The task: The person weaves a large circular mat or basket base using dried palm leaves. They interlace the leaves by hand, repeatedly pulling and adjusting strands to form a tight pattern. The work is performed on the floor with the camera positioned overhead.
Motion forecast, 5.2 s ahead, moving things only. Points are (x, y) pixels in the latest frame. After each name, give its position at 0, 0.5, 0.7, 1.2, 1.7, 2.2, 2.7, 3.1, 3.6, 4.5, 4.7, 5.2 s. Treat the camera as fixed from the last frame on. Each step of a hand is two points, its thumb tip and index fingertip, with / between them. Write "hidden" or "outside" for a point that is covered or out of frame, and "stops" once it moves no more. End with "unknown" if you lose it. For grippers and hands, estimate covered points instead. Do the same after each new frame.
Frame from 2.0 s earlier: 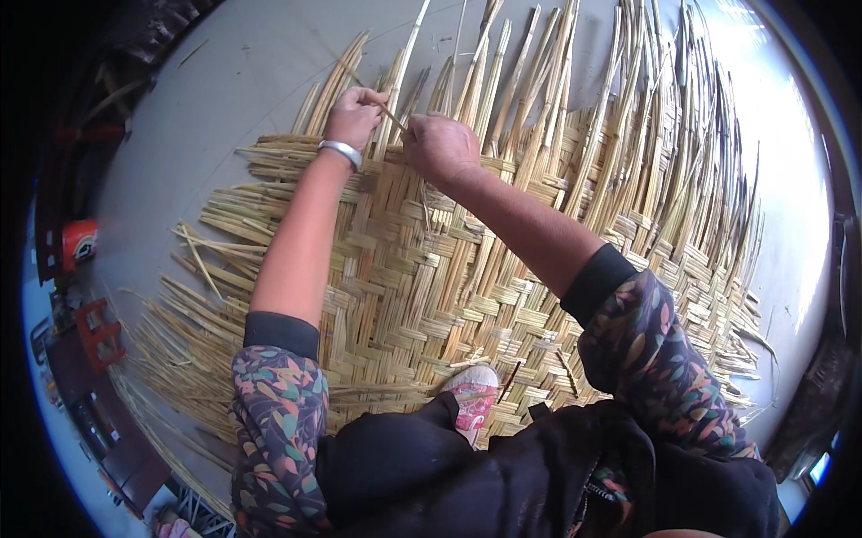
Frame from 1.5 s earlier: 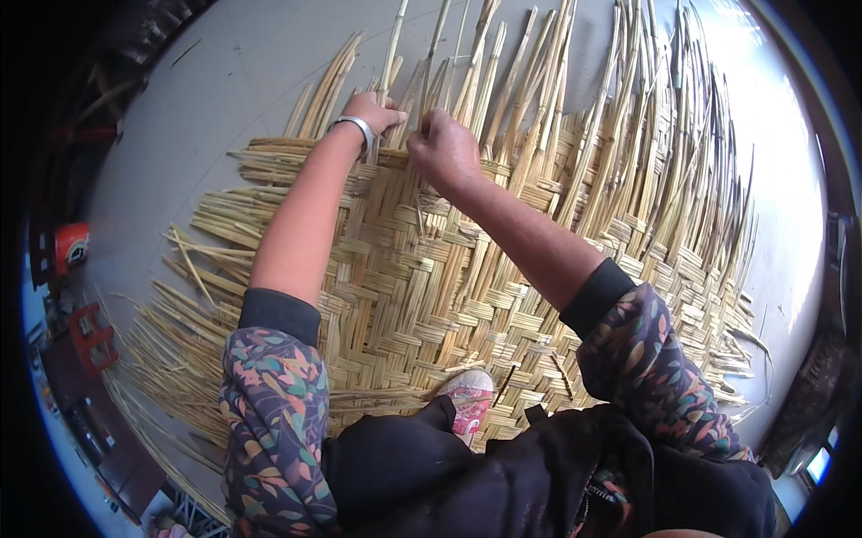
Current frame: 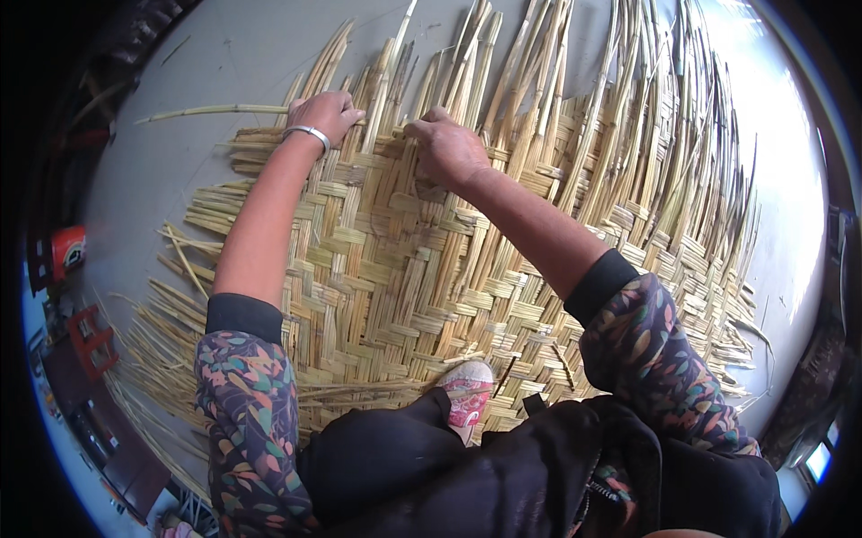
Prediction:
thin dried reed strip: (267, 109) (264, 114) (252, 124) (305, 127) (317, 130) stops
left hand: (362, 115)/(344, 117) (351, 122)/(341, 119) (351, 130)/(342, 127) (401, 152)/(395, 112) (412, 160)/(403, 125) (478, 192)/(478, 154) (467, 189)/(479, 155) (480, 182)/(479, 140) (468, 190)/(462, 141) unknown
right hand: (430, 143)/(411, 132) (432, 142)/(410, 132) (426, 141)/(406, 136) (420, 186)/(403, 167) (535, 197)/(537, 165) (531, 200)/(531, 162) (527, 197)/(531, 168) (537, 280)/(538, 246) (636, 244)/(642, 227) (622, 221)/(635, 218) (624, 225)/(635, 221) (602, 191)/(602, 182)

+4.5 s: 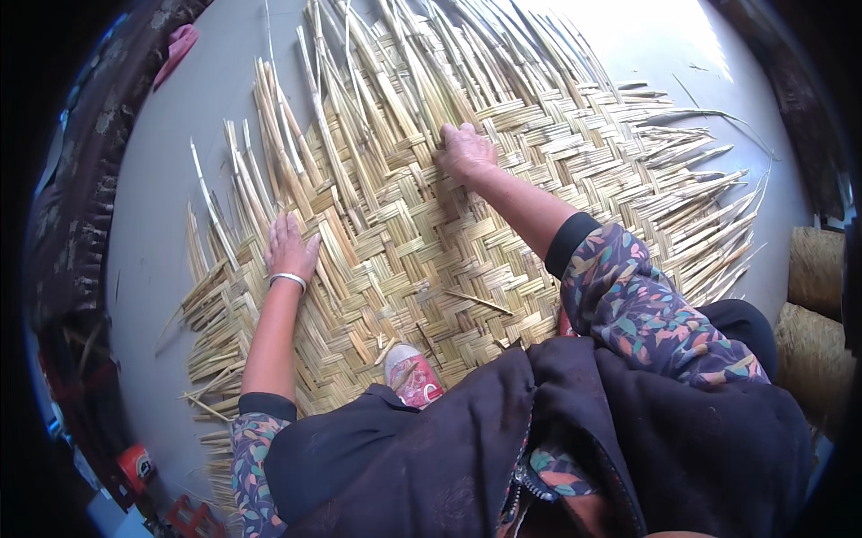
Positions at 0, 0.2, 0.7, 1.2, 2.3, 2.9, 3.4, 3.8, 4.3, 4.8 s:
right hand: (434, 154)/(447, 141) (438, 156)/(448, 144) (389, 154)/(387, 148) (415, 191)/(430, 185) (412, 201)/(425, 186) (382, 161)/(389, 147) (369, 152)/(371, 140) (371, 150)/(371, 143) (375, 156)/(387, 154) (557, 170)/(563, 161)

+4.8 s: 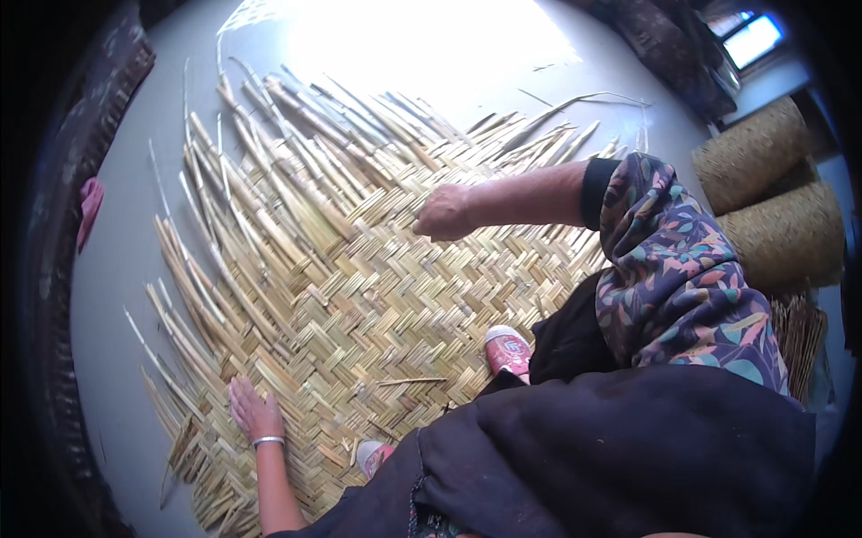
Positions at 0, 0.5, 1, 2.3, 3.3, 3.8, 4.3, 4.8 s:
long greenish flattened leaf strip: (536, 124) (536, 124) (536, 124) (520, 103) (604, 112) (605, 93) (602, 118) (610, 132)
left hand: (268, 397)/(240, 378) (340, 468)/(327, 448) (320, 470)/(304, 452) (285, 316)/(273, 291) (569, 120)/(564, 129) (542, 113)/(535, 122) (559, 126)/(553, 131) (546, 119)/(544, 123)
right hand: (432, 240)/(435, 230) (487, 302)/(482, 295) (494, 164)/(492, 160) (525, 103)/(524, 102) (599, 116)/(592, 112) (587, 109)/(581, 104) (594, 117)/(588, 114) (600, 123)/(593, 117)

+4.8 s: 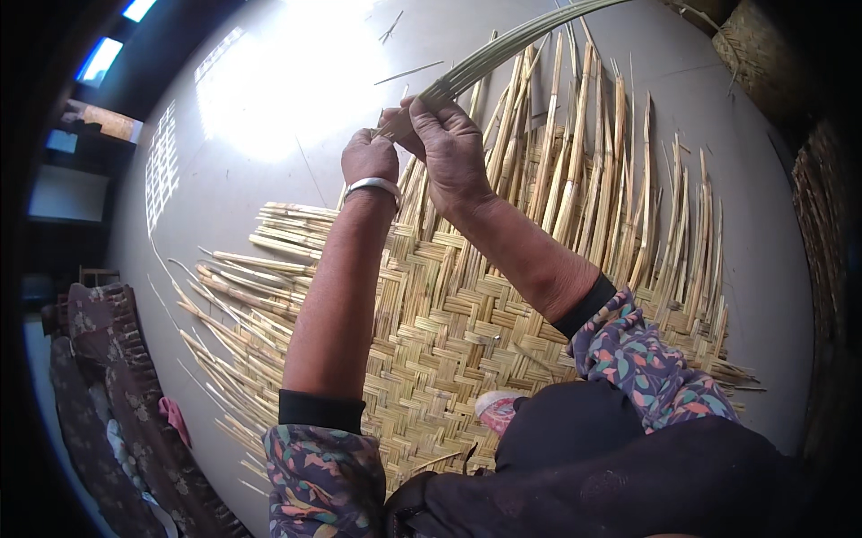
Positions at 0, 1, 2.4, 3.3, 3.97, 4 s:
long greenish flattened leaf strip: (482, 62) (419, 112) (286, 424) (307, 450) (301, 425) (302, 406)
left hand: (382, 137)/(390, 136) (350, 128)/(348, 117) (267, 433)/(268, 436) (295, 466)/(290, 467) (272, 461)/(264, 457) (264, 459)/(254, 454)
right hand: (423, 98)/(409, 99) (378, 181)/(361, 188) (305, 396)/(311, 389) (314, 431)/(330, 419) (346, 381)/(357, 379) (341, 377)/(352, 375)

